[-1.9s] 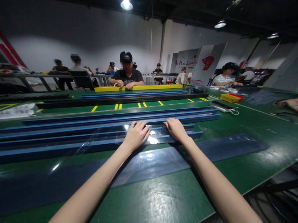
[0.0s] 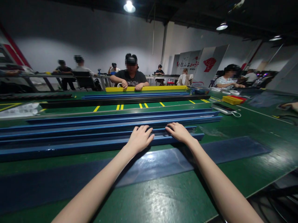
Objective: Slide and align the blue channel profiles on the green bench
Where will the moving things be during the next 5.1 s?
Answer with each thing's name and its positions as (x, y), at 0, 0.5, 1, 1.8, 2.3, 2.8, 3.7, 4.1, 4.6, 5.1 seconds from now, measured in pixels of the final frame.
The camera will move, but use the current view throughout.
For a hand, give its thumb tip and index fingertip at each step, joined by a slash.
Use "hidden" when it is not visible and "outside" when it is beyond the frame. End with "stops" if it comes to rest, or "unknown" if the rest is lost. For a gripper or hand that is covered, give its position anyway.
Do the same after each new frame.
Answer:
left hand: (154, 135)/(153, 130) (151, 134)/(152, 129) (143, 135)/(148, 130) (148, 135)/(146, 129) (149, 134)/(147, 130) (147, 138)/(145, 128) (150, 137)/(148, 128) (146, 137)/(144, 129) (151, 132)/(149, 126) (154, 138)/(152, 129)
right hand: (166, 128)/(167, 128) (160, 128)/(161, 128) (171, 123)/(173, 129) (166, 124)/(168, 128) (159, 128)/(161, 132) (168, 124)/(170, 128) (161, 127)/(162, 130) (170, 123)/(171, 129) (162, 128)/(163, 132) (168, 124)/(170, 129)

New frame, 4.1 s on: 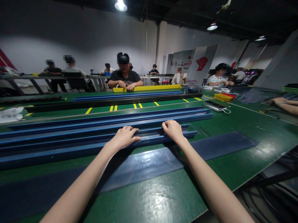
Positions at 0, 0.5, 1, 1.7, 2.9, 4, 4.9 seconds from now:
long blue channel profile: (98, 147) (98, 147) (98, 147) (98, 147) (98, 147) (100, 146) (106, 146)
clear plastic film strip: (101, 142) (102, 140) (102, 142) (102, 143) (102, 143) (103, 143) (108, 143)
left hand: (140, 137)/(138, 130) (144, 133)/(143, 126) (148, 137)/(146, 129) (144, 134)/(139, 132) (146, 134)/(143, 130) (150, 136)/(146, 131) (168, 140)/(164, 132)
right hand: (164, 123)/(165, 128) (156, 128)/(157, 131) (162, 123)/(164, 128) (160, 125)/(162, 130) (160, 125)/(162, 129) (163, 125)/(162, 128) (168, 125)/(168, 128)

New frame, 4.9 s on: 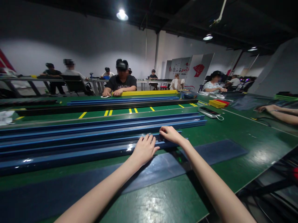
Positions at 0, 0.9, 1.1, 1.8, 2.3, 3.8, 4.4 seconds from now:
long blue channel profile: (93, 154) (100, 152) stops
clear plastic film strip: (96, 151) (101, 148) (101, 149) (102, 149) (102, 148) stops
left hand: (159, 147)/(156, 139) (168, 145)/(166, 141) (168, 147)/(166, 141) (168, 148)/(166, 139) (166, 148)/(164, 141) (166, 147)/(164, 144) (166, 147)/(164, 144)
right hand: (160, 132)/(160, 135) (177, 131)/(176, 131) (179, 131)/(177, 130) (185, 126)/(185, 134) (182, 134)/(184, 138) (181, 137)/(184, 140) (181, 138)/(184, 140)

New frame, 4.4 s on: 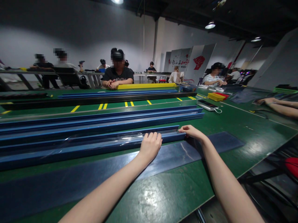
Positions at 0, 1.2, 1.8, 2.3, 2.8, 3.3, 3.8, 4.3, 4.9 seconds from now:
left hand: (161, 140)/(159, 138) (161, 140)/(158, 138) (161, 140)/(157, 137) (161, 141)/(157, 138) (160, 140)/(156, 139) (161, 141)/(156, 139) (161, 140)/(156, 139) (161, 141)/(157, 139) (155, 143)/(151, 140)
right hand: (177, 131)/(181, 134) (177, 131)/(180, 134) (176, 131)/(181, 135) (178, 131)/(181, 133) (178, 134)/(180, 134) (177, 132)/(180, 134) (176, 132)/(180, 134) (181, 125)/(182, 132) (165, 128)/(168, 134)

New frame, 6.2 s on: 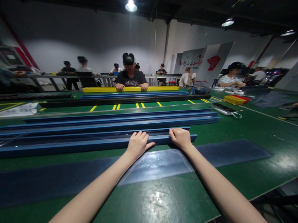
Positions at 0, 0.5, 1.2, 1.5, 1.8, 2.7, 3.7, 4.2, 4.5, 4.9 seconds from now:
long blue channel profile: (105, 144) (106, 144) (106, 144) (107, 143) (110, 142) stops
right hand: (170, 130)/(172, 135) (170, 130)/(172, 135) (172, 129)/(174, 136) (174, 129)/(177, 135) (179, 128)/(181, 134) (178, 128)/(180, 134) (178, 128)/(180, 134) (178, 128)/(180, 134) (178, 128)/(179, 134) (174, 130)/(177, 135)

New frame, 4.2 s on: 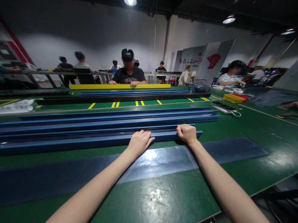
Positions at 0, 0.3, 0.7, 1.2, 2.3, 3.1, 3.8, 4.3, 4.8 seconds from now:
long blue channel profile: (110, 140) (110, 140) (109, 140) (110, 140) (110, 140) (110, 139) (116, 139) stops
clear plastic film strip: (111, 135) (110, 135) (110, 135) (110, 135) (111, 135) (111, 134) (117, 134) stops
left hand: (154, 139)/(149, 138) (154, 138)/(148, 138) (154, 138)/(149, 137) (154, 138)/(148, 138) (154, 138)/(148, 137) (154, 138)/(148, 135) (153, 139)/(146, 135) (147, 138)/(141, 133) (141, 140)/(134, 132)
right hand: (178, 126)/(179, 132) (178, 126)/(179, 132) (174, 128)/(177, 133) (173, 128)/(175, 133) (168, 137)/(173, 137) (166, 135)/(171, 135) (176, 133)/(180, 133) (164, 130)/(167, 134) (161, 127)/(163, 133)

